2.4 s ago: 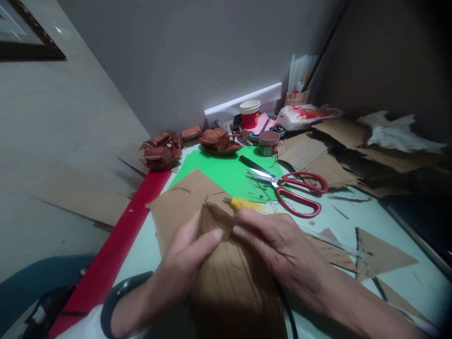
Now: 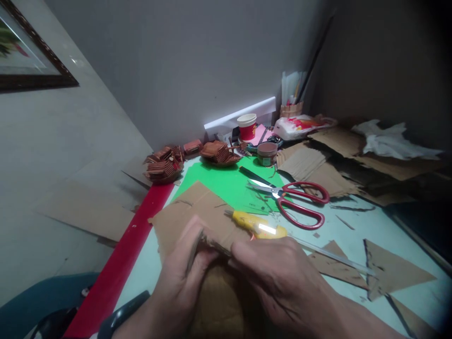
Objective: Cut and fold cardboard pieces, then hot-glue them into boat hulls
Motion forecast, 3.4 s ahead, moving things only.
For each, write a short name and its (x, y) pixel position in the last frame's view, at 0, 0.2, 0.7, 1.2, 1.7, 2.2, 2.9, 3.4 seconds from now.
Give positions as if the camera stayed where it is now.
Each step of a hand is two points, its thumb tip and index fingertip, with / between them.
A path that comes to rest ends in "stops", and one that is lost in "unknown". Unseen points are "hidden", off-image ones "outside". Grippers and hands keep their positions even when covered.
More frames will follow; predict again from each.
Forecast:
cardboard boat hull: (223, 298) (222, 301) (225, 305) (227, 311) (232, 313) (232, 327) (228, 330) (216, 299)
left hand: (212, 240)/(220, 256) (215, 246)/(219, 266) (223, 244)/(224, 253) (224, 247)/(221, 232) (230, 256)/(235, 235) (233, 267)/(245, 249) (231, 253)/(234, 254) (207, 230)/(213, 223)
right hand: (246, 263)/(253, 284) (250, 269)/(256, 290) (246, 267)/(245, 283) (231, 252)/(241, 273) (235, 250)/(249, 274) (242, 267)/(253, 293) (216, 270)/(230, 251) (266, 226)/(274, 258)

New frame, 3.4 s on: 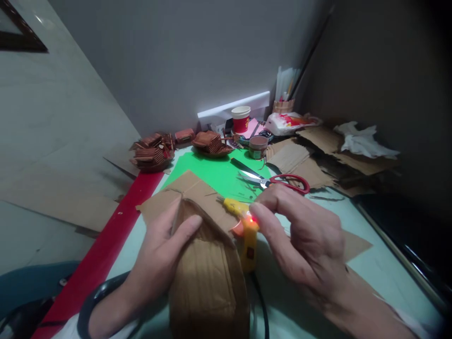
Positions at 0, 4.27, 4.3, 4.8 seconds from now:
cardboard boat hull: (208, 273) (210, 299) (208, 301) (198, 294)
left hand: (200, 213)/(205, 207) (183, 289)/(203, 264) (182, 284)/(205, 262) (196, 271)/(216, 246)
right hand: (258, 207)/(263, 233) (251, 290)/(216, 263) (248, 286)/(217, 259) (244, 263)/(214, 258)

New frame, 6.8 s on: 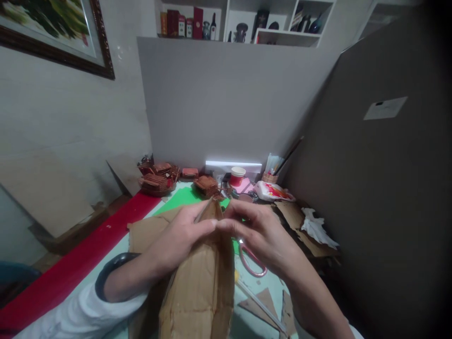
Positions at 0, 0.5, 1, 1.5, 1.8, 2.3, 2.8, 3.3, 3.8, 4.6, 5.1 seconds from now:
cardboard boat hull: (201, 281) (194, 265) (195, 263) (197, 272) (196, 279) (192, 275) (194, 279) (200, 288) (188, 262) (167, 250) (158, 261)
left hand: (224, 217)/(230, 217) (208, 199)/(217, 198) (200, 200)/(202, 207) (215, 211)/(226, 210) (218, 220)/(227, 218) (208, 207)/(208, 212) (211, 212)/(214, 222) (210, 213)/(213, 223) (188, 184)/(189, 195) (160, 169)/(160, 178) (165, 169)/(161, 179)
right hand: (218, 220)/(231, 232) (209, 218)/(215, 221) (211, 220)/(205, 235) (224, 216)/(221, 213) (222, 221)/(214, 218) (223, 220)/(212, 221) (224, 223)/(217, 236) (220, 226)/(215, 242) (217, 203)/(226, 226) (215, 212)/(215, 232) (219, 215)/(239, 240)

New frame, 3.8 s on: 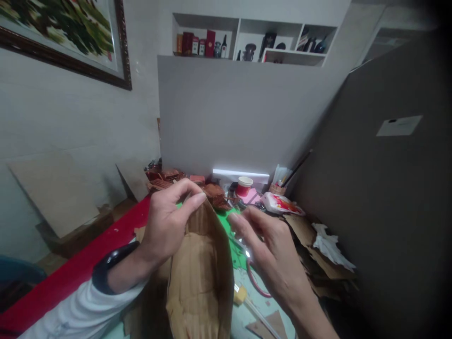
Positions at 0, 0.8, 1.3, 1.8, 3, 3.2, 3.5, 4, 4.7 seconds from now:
cardboard boat hull: (201, 273) (178, 258) (170, 270) (194, 281) (148, 284) (128, 283) (131, 284) (186, 274) (189, 284)
left hand: (202, 192)/(202, 203) (176, 176)/(175, 185) (181, 177)/(177, 186) (201, 194)/(202, 205) (160, 181)/(156, 196) (155, 174)/(148, 193) (148, 174)/(148, 192) (196, 187)/(194, 196) (211, 204)/(213, 215)
right hand: (231, 213)/(240, 237) (229, 223)/(228, 243) (232, 226)/(253, 254) (206, 231)/(198, 219) (221, 220)/(219, 218) (219, 224)/(215, 223) (220, 226)/(217, 246) (208, 241)/(219, 256) (208, 237)/(207, 235)

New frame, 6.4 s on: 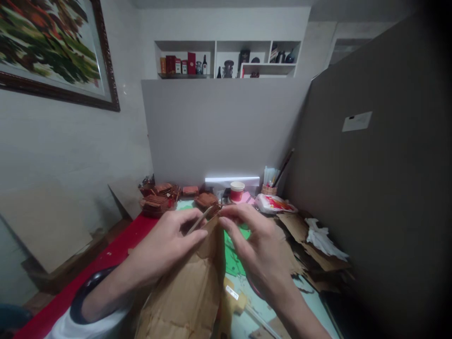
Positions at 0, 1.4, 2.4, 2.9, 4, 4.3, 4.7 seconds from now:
cardboard boat hull: (189, 284) (208, 251) (208, 270) (206, 277) (207, 276) (208, 280) (209, 285)
left hand: (209, 228)/(201, 236) (200, 215)/(205, 210) (186, 261)/(204, 231) (183, 265)/(199, 230) (203, 231)/(225, 223) (207, 233)/(224, 229) (208, 234)/(220, 237)
right hand: (225, 217)/(220, 218) (232, 228)/(218, 225) (225, 250)/(209, 230) (224, 238)/(207, 223) (220, 230)/(217, 247) (217, 228)/(212, 242) (215, 229)/(213, 247)

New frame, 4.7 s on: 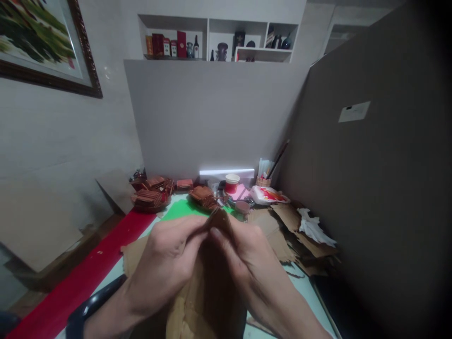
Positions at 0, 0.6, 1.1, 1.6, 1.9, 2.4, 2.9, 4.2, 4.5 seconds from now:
cardboard boat hull: (208, 285) (209, 300) (209, 310) (195, 284) (138, 299) (198, 228) (197, 252) (187, 265) (191, 257)
left hand: (205, 231)/(218, 235) (201, 218)/(213, 215) (203, 225)/(208, 233) (180, 200)/(188, 205) (150, 201)/(166, 210) (174, 187)/(192, 189) (198, 215)/(207, 202) (192, 225)/(195, 217) (196, 213)/(196, 207)
right hand: (213, 227)/(211, 245) (204, 239)/(205, 261) (204, 250)/(196, 256) (203, 233)/(193, 238) (169, 290)/(159, 252) (189, 253)/(207, 243) (203, 227)/(205, 254) (192, 257)/(191, 286) (195, 247)/(199, 275)

